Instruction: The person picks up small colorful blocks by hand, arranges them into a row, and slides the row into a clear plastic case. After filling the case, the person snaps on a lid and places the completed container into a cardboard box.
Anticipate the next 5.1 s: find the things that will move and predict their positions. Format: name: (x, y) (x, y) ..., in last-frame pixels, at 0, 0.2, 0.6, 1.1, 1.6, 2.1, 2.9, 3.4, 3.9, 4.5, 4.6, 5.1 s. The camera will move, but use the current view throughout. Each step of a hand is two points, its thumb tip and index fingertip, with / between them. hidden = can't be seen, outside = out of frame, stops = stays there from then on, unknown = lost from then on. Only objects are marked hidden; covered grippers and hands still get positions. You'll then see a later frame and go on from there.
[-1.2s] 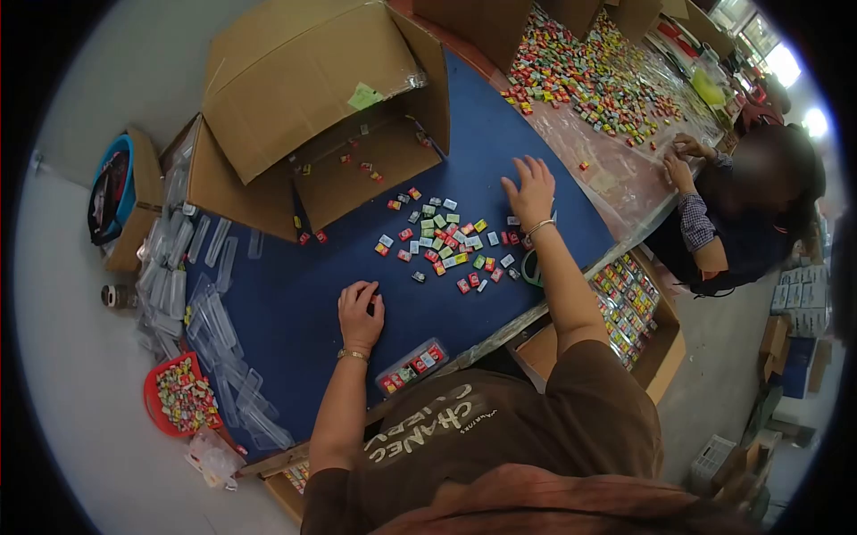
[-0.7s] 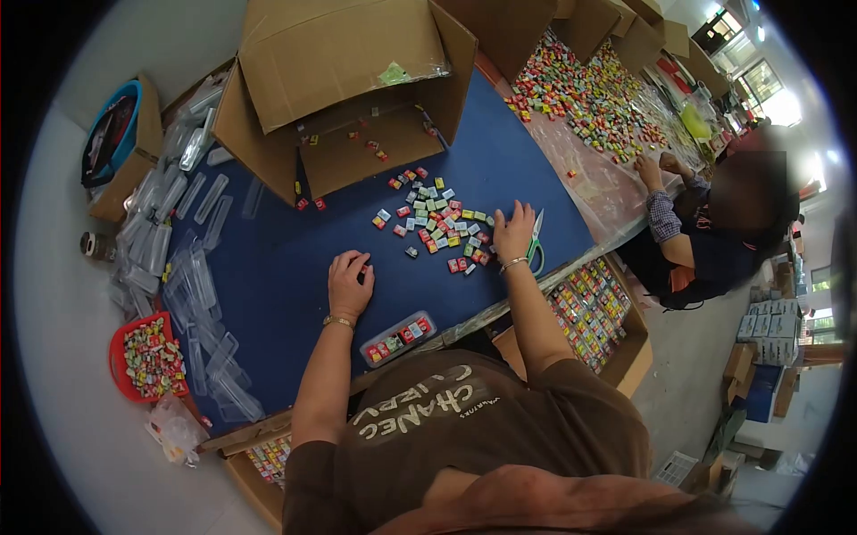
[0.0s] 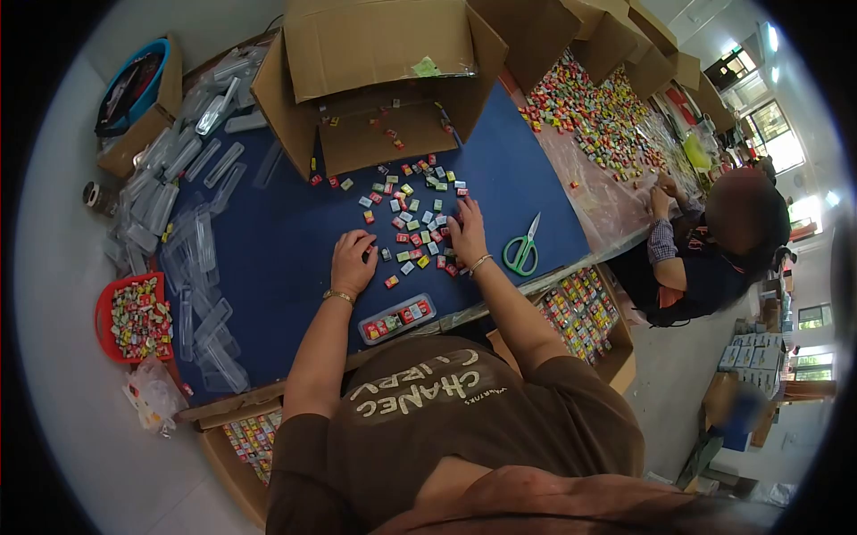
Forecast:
green-handled scissors: (524, 249) (524, 249) (528, 246) (302, 224) (223, 180) (221, 166) stops
clear plastic case: hidden hidden hidden hidden hidden (176, 315) (328, 284) (373, 263) (390, 235) (383, 253) stops
pile of small colorful blocks: (418, 221) (418, 225) (418, 225) (418, 225) (418, 225) (418, 225) (418, 225) (413, 199) stops
left hand: (373, 249)/(372, 239) (373, 249)/(368, 238) (349, 240)/(347, 232) (274, 278)/(273, 272) (280, 277)/(279, 274) (286, 274)/(280, 266) (351, 301)/(352, 285) (374, 296)/(373, 284) (390, 264)/(392, 259) (378, 253)/(385, 242) (373, 250)/(379, 238) (375, 237)/(378, 225)
right hand: (450, 220)/(464, 202) (488, 229)/(505, 222) (517, 253)/(528, 238) (313, 224)/(305, 212) (225, 173)/(226, 164) (216, 298)/(214, 280) (404, 272)/(390, 264) (381, 237)/(376, 228) (433, 253)/(428, 245) (406, 233)/(403, 223) (406, 233)/(402, 225) (395, 237)/(390, 231)

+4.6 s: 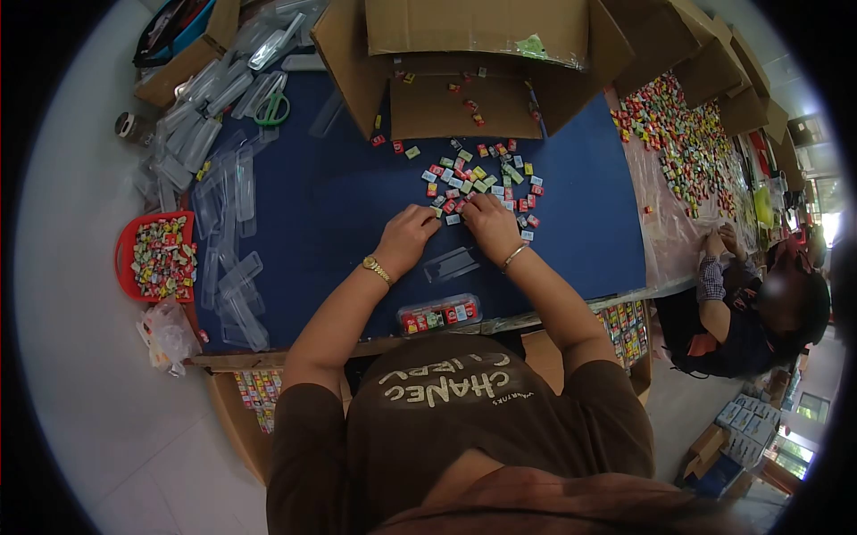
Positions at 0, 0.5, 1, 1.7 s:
left hand: (429, 234)/(438, 223) (434, 220)/(440, 209) (418, 234)/(417, 223) (432, 255)/(435, 236)
right hand: (468, 221)/(465, 212) (456, 224)/(452, 216) (466, 231)/(462, 221) (460, 245)/(457, 230)

